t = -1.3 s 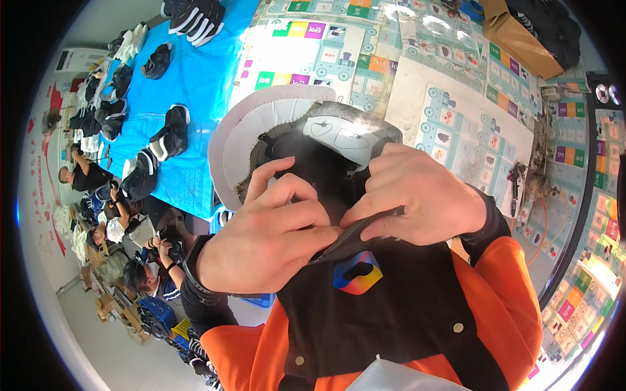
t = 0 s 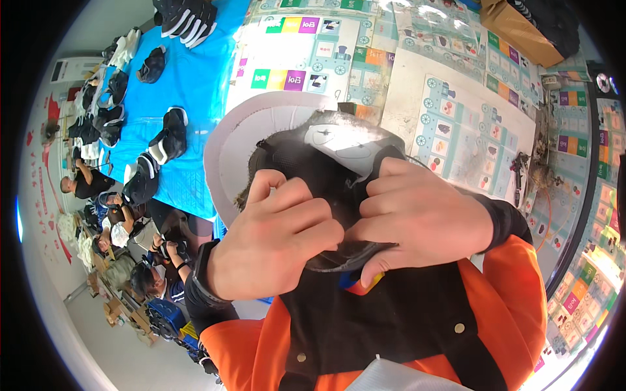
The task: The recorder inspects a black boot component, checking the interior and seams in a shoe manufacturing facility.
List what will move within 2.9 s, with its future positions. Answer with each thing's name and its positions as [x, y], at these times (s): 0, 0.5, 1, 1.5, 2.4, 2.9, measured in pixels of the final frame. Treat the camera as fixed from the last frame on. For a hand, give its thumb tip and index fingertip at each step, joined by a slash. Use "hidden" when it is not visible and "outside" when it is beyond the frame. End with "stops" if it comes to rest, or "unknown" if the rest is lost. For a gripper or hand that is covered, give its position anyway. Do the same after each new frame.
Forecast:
black boot upper with pale lining: [308, 181] [282, 159] [249, 140] [250, 138] [251, 81] [293, 148]
left hand: [312, 243]/[319, 239] [300, 243]/[307, 234] [294, 250]/[308, 244] [300, 250]/[312, 238] [236, 138]/[241, 114] [315, 204]/[276, 164]
right hand: [376, 275]/[373, 236] [357, 235]/[362, 220] [372, 221]/[360, 201] [381, 199]/[376, 181] [304, 154]/[310, 123] [327, 178]/[314, 139]

